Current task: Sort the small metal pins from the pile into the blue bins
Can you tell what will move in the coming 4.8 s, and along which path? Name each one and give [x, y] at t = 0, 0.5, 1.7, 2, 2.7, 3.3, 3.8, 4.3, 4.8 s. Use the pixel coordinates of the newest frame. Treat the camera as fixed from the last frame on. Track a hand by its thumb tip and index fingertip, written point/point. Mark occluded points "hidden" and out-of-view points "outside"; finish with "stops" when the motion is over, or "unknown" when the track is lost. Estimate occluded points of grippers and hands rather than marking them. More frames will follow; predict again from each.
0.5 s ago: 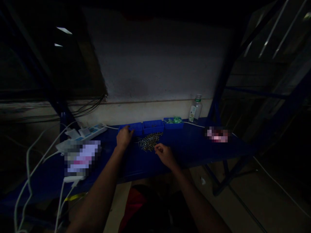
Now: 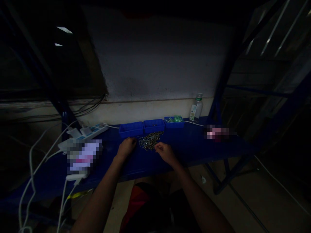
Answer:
left hand: [136, 143]/[137, 143] [150, 151]/[152, 153] [151, 153]/[152, 153] [150, 154]/[152, 153] [152, 155]/[153, 155] [151, 156]/[152, 157] [150, 154]/[152, 153] [149, 152]/[151, 151] [151, 154]/[152, 151]
right hand: [156, 148]/[154, 149] [159, 143]/[158, 145] [154, 152]/[152, 153] [153, 153]/[152, 154] [153, 154]/[153, 155] [156, 151]/[155, 152] [153, 156]/[153, 156] [154, 152]/[153, 154] [155, 151]/[154, 153]

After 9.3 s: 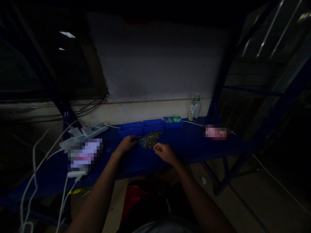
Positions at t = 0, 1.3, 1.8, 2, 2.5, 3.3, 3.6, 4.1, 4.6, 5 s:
left hand: [137, 140]/[139, 137] [146, 153]/[147, 153] [147, 155]/[147, 155] [147, 153]/[149, 152] [148, 155]/[149, 155] [148, 156]/[149, 156] [147, 155]/[149, 154] [148, 154]/[149, 155] [148, 155]/[149, 156] [146, 152]/[147, 152]
right hand: [155, 150]/[154, 150] [154, 151]/[153, 149] [151, 156]/[150, 155] [152, 152]/[151, 153] [151, 155]/[150, 155] [151, 154]/[150, 155] [151, 154]/[150, 154] [151, 154]/[151, 155] [151, 155]/[150, 155] [151, 153]/[150, 153]

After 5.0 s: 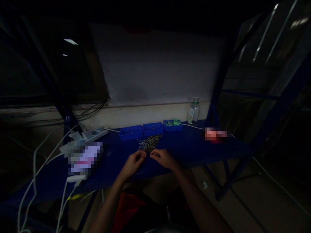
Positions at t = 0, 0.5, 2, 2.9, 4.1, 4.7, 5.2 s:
small metal pin: [147, 153] [149, 156] [150, 158] [149, 156] [132, 133] hidden hidden
left hand: [146, 155]/[147, 155] [148, 158]/[148, 159] [149, 160]/[151, 159] [147, 159]/[149, 158] [135, 135]/[134, 134] [139, 150]/[141, 147] [138, 150]/[139, 150]
right hand: [151, 156]/[150, 156] [151, 158]/[150, 158] [151, 160]/[152, 161] [152, 156]/[151, 157] [155, 149]/[155, 150] [155, 150]/[155, 150] [155, 153]/[154, 153]

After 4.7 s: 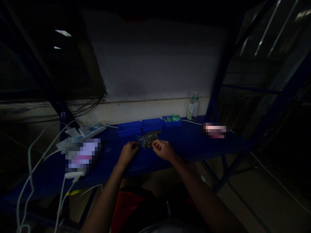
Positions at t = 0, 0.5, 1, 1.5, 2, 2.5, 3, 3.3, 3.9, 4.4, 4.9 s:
left hand: [138, 147]/[140, 144] [137, 147]/[138, 146] [137, 146]/[138, 147] [145, 152]/[146, 153] [146, 152]/[147, 151] [145, 153]/[146, 153] [145, 153]/[147, 152] [147, 153]/[148, 152] [145, 151]/[146, 151] [146, 152]/[147, 152] [147, 154]/[148, 155]
right hand: [154, 147]/[153, 147] [153, 149]/[152, 149] [151, 152]/[149, 149] [151, 152]/[149, 151] [151, 152]/[150, 152] [150, 152]/[149, 152] [150, 152]/[149, 151] [150, 152]/[149, 152] [150, 153]/[149, 152] [151, 152]/[149, 151] [150, 155]/[149, 155]

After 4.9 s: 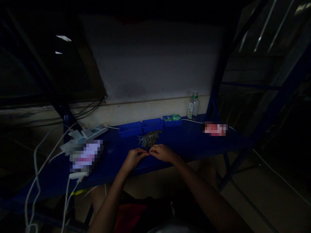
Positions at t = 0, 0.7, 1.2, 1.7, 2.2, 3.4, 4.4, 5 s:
small metal pin: [149, 153] [148, 154] [148, 152] [148, 152] [148, 153] [135, 133] hidden hidden
left hand: [147, 154]/[149, 155] [147, 154]/[148, 155] [147, 153]/[148, 153] [146, 155]/[148, 154] [146, 154]/[148, 154] [138, 135]/[137, 133] [147, 153]/[150, 148] [148, 152]/[149, 153]
right hand: [151, 155]/[149, 155] [150, 156]/[150, 156] [151, 153]/[150, 153] [151, 154]/[151, 154] [152, 153]/[150, 154] [155, 148]/[153, 145] [152, 149]/[152, 148] [151, 152]/[150, 151]

